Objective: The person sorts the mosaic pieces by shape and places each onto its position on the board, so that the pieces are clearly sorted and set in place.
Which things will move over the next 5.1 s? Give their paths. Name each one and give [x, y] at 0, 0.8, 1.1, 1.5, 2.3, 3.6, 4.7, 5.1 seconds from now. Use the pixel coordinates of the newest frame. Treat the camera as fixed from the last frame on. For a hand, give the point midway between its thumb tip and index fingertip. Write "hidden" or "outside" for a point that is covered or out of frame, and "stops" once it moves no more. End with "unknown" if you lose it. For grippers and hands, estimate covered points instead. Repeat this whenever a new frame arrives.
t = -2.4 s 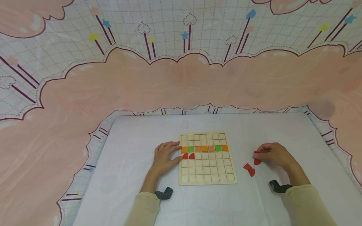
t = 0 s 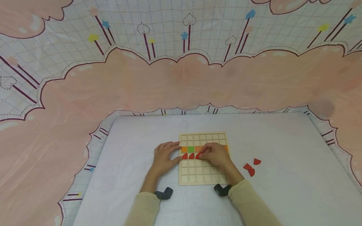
right hand: [197, 155] [196, 155] [197, 155] [197, 155] [214, 154] [251, 161] stops

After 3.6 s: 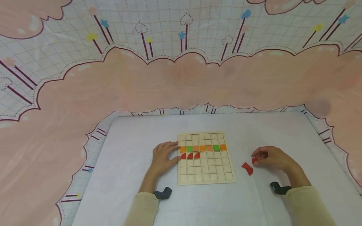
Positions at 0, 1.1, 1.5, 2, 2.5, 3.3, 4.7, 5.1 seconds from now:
red quarter-circle mosaic piece: [255, 161] [254, 159] [254, 158] [249, 156] [240, 157] [215, 156] [204, 155] [204, 155]
right hand: [249, 161] [249, 160] [249, 159] [243, 157] [233, 156] [212, 154] [202, 153] [202, 154]

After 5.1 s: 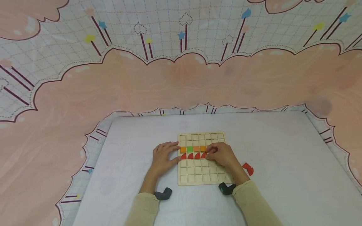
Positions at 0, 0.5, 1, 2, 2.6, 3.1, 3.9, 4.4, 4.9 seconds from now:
red quarter-circle mosaic piece: [251, 171] [251, 171] [251, 171] [251, 173] [248, 164] [250, 160] [249, 158] [234, 156] [219, 155]
right hand: [202, 154] [203, 154] [212, 155] [241, 167] [242, 162] [245, 162] [242, 158] [227, 155] [216, 153]

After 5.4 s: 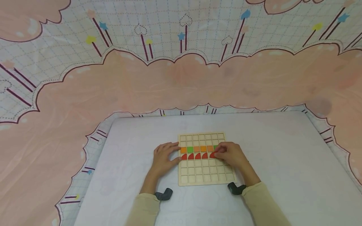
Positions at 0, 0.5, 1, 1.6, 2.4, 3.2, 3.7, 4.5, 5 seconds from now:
red quarter-circle mosaic piece: [246, 163] [246, 163] [246, 163] [246, 163] [246, 163] [245, 163] [245, 161] [246, 156] [234, 154]
right hand: [211, 153] [209, 154] [209, 154] [210, 154] [227, 154] [240, 163] [240, 163] [240, 155] [230, 152]

